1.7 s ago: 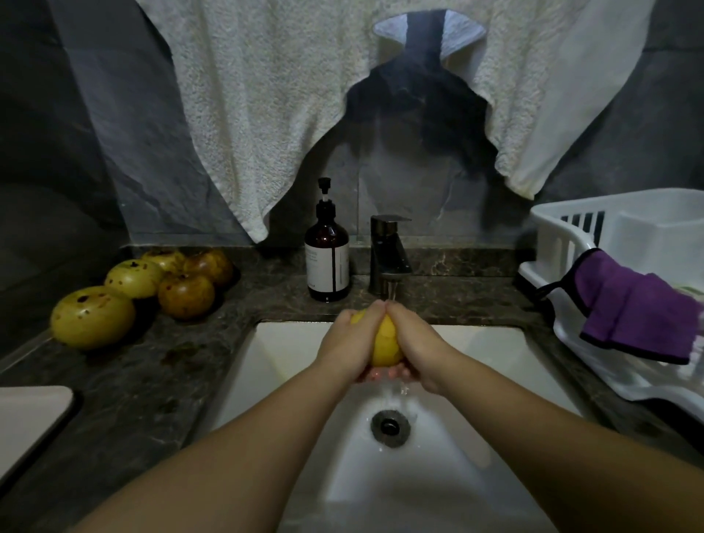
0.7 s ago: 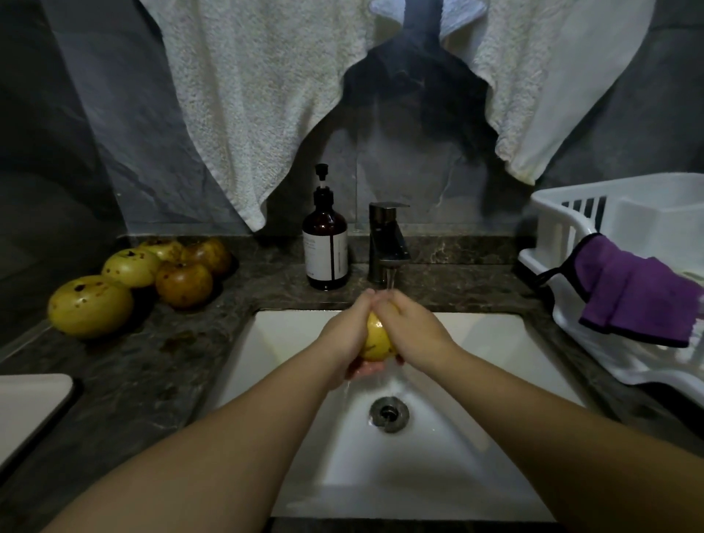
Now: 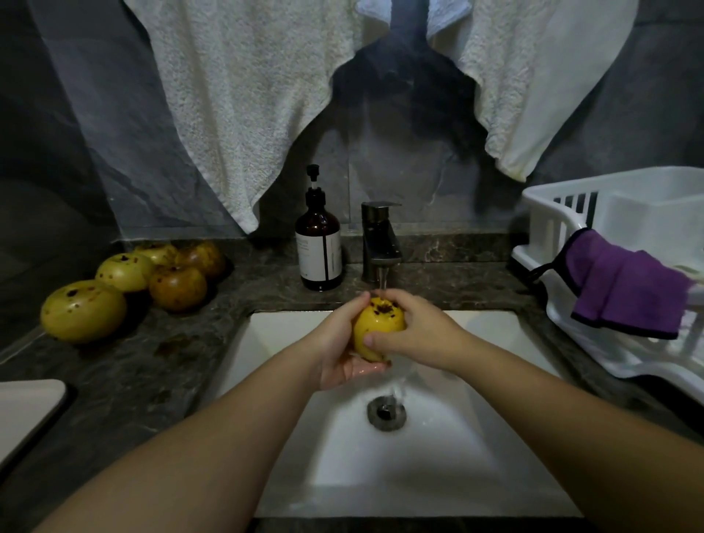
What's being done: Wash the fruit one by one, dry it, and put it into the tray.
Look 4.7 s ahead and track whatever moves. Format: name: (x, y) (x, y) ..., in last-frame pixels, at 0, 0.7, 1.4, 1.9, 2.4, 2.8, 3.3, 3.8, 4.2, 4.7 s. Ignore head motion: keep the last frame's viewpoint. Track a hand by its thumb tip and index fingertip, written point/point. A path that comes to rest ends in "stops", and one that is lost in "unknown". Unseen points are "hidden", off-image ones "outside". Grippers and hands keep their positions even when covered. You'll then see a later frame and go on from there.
yellow fruit with dark scratch: (380, 329) (384, 329) (390, 315) (384, 322) (386, 315) (383, 316) (383, 312) (385, 319) stops
left hand: (375, 295)/(389, 327) (378, 292)/(387, 322) (379, 287)/(390, 330) (377, 291)/(395, 312) (370, 283)/(380, 299) (365, 283)/(377, 298) (364, 272)/(372, 294) (375, 275)/(374, 297) (363, 274)/(374, 300) (387, 298)/(391, 320)
right hand: (362, 339)/(373, 289) (373, 334)/(379, 302) (376, 317)/(389, 284) (380, 310)/(379, 295) (373, 293)/(382, 291) (383, 287)/(378, 291) (385, 291)/(375, 309) (381, 284)/(371, 321) (376, 286)/(379, 291) (382, 299)/(384, 287)

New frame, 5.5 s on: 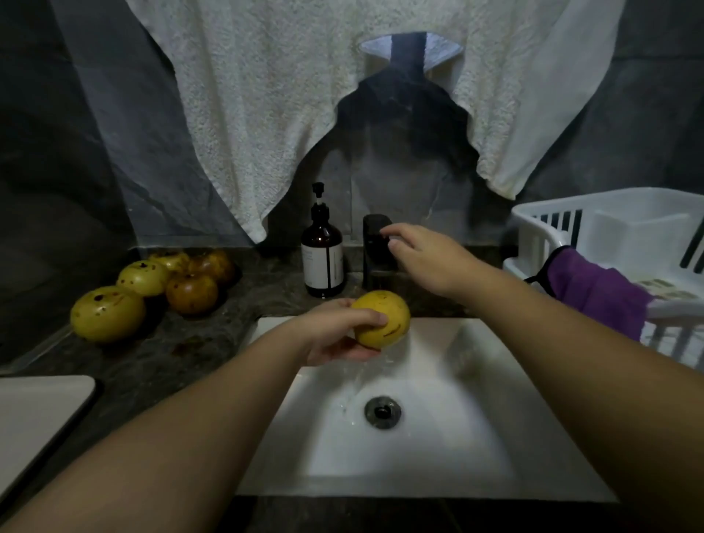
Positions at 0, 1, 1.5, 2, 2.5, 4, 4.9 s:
yellow fruit with dark scratch: (381, 320) (426, 350) (483, 289) (465, 282) (396, 336) (376, 312) (378, 320)
purple cloth with black trim: (594, 290) (594, 290) (588, 296) (519, 277) (425, 337) (394, 330) (391, 334)
left hand: (387, 321)/(376, 310) (436, 376)/(416, 322) (508, 305)/(458, 262) (482, 282)/(448, 270) (397, 317)/(410, 333) (352, 286)/(384, 308) (371, 286)/(386, 308)
right hand: (389, 237)/(380, 227) (504, 403)/(465, 369) (560, 284)/(575, 273) (497, 252)/(499, 239) (415, 282)/(406, 289) (393, 295)/(393, 279) (392, 298)/(393, 282)

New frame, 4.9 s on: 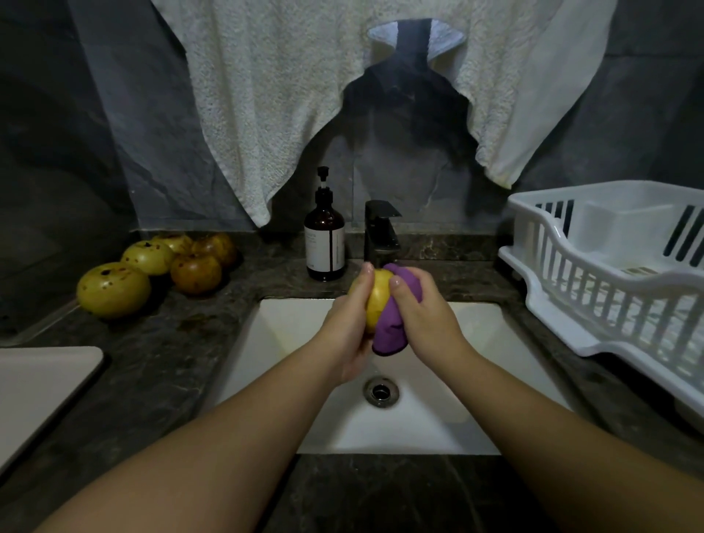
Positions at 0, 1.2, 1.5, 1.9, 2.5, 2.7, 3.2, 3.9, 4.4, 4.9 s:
yellow fruit with dark scratch: (381, 298) (374, 300) (372, 294) (376, 298) (374, 301) (377, 296) (364, 291) (366, 298) (357, 296) (376, 310)
purple cloth with black trim: (395, 309) (394, 311) (392, 308) (396, 309) (394, 310) (397, 306) (398, 317) (400, 327) (412, 330) (406, 321)
left hand: (375, 265)/(388, 288) (382, 273)/(394, 290) (384, 271)/(383, 286) (387, 275)/(386, 287) (388, 276)/(392, 297) (375, 270)/(388, 288) (356, 266)/(374, 285) (361, 272)/(373, 291) (363, 276)/(354, 287) (404, 342)/(380, 288)
right hand: (395, 276)/(395, 263) (394, 278)/(395, 266) (395, 275)/(394, 262) (394, 275)/(392, 259) (393, 278)/(394, 263) (400, 273)/(394, 263) (380, 299)/(391, 264) (381, 309)/(383, 275) (393, 302)/(392, 289) (383, 299)/(378, 273)

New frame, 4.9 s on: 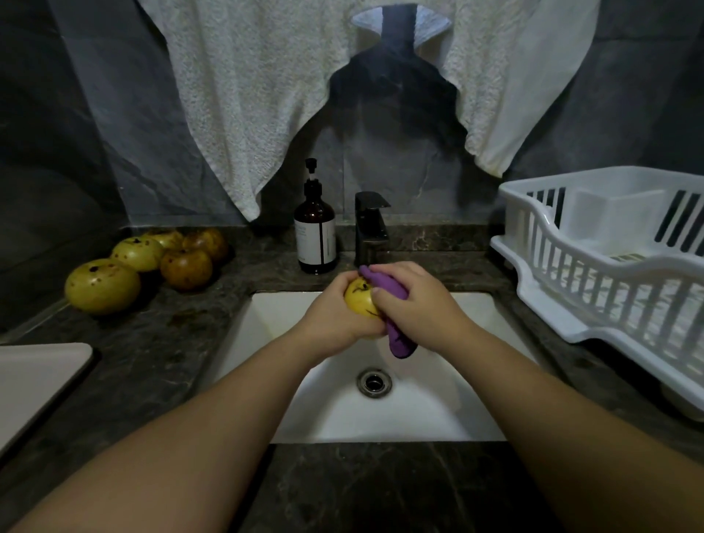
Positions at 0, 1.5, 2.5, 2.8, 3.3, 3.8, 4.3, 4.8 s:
yellow fruit with dark scratch: (365, 301) (359, 309) (466, 249) (524, 238) (528, 239) (466, 213) (281, 235) outside
purple cloth with black trim: (394, 311) (387, 321) (512, 251) (556, 255) (551, 266) (545, 260) stops
left hand: (392, 333)/(369, 279) (389, 327)/(359, 289) (500, 267)/(454, 225) (562, 255)/(506, 219) (568, 247)/(503, 219) (498, 216)/(439, 192) (291, 245)/(263, 219) outside
right hand: (372, 290)/(367, 264) (390, 299)/(367, 278) (537, 213)/(527, 186) (581, 201)/(571, 194) (572, 232)/(572, 245) (513, 176)/(506, 182) (253, 222)/(287, 202) outside

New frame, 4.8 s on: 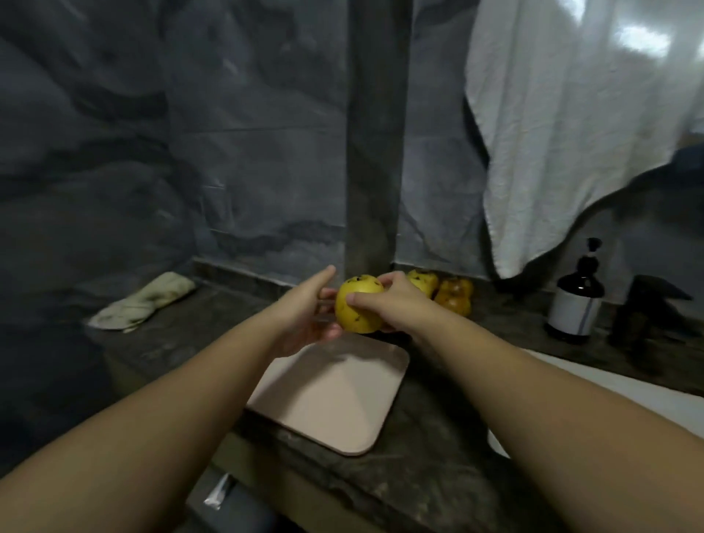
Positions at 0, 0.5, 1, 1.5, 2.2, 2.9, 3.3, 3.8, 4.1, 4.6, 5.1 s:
yellow fruit with dark scratch: (361, 304) (284, 312) (290, 319) (288, 319) (288, 319) (288, 319) (288, 319) hidden hidden hidden hidden
yellow fruit with dark spots: (403, 309) (403, 309) (403, 309) (403, 309) (405, 308) (420, 306) (536, 333) (609, 382) (629, 386) (643, 385) (645, 376)
left hand: (335, 268)/(352, 301) (258, 275)/(278, 300) (267, 284)/(277, 303) (268, 283)/(278, 303) (397, 300)/(385, 288) (424, 299)/(408, 288) (567, 330)/(525, 313) (662, 387)/(612, 368) (677, 401)/(637, 367) (680, 382)/(644, 374) (684, 372)/(644, 361)
right hand: (344, 293)/(374, 279) (280, 319)/(299, 293) (281, 332)/(302, 296) (285, 331)/(303, 295) (398, 320)/(414, 284) (413, 320)/(433, 284) (534, 356)/(553, 306) (651, 360)/(648, 351) (656, 367)/(641, 373) (685, 350)/(670, 356) (669, 314)/(667, 294)

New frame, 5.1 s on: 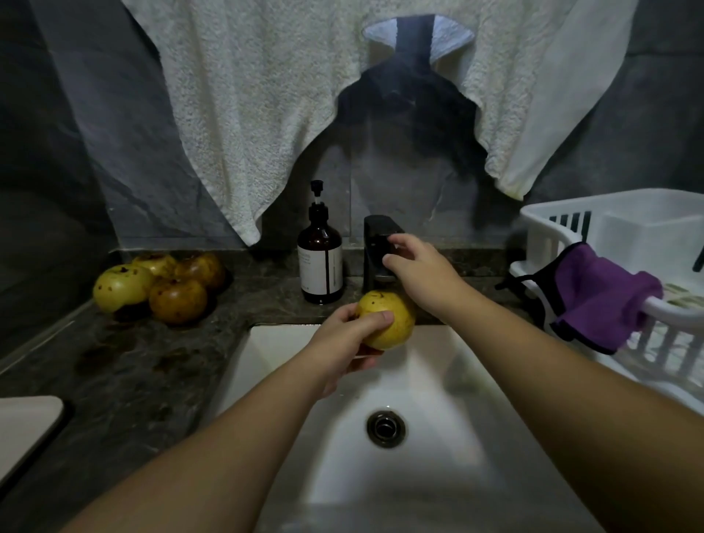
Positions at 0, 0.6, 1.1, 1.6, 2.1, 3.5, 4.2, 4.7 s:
yellow fruit with dark spots: (384, 320) (387, 320) (392, 336) (391, 335) (395, 339) (397, 341) (395, 343) (388, 350)
left hand: (393, 315)/(379, 306) (397, 318)/(381, 306) (404, 330)/(387, 310) (386, 291)/(391, 319) (380, 298)/(383, 311) (379, 295)/(387, 321) (383, 299)/(387, 323) (388, 304)/(389, 332)
right hand: (384, 253)/(386, 231) (394, 245)/(394, 234) (396, 297)/(388, 324) (395, 297)/(393, 313) (391, 304)/(387, 342) (390, 305)/(391, 316) (389, 307)/(387, 316) (386, 306)/(384, 316)

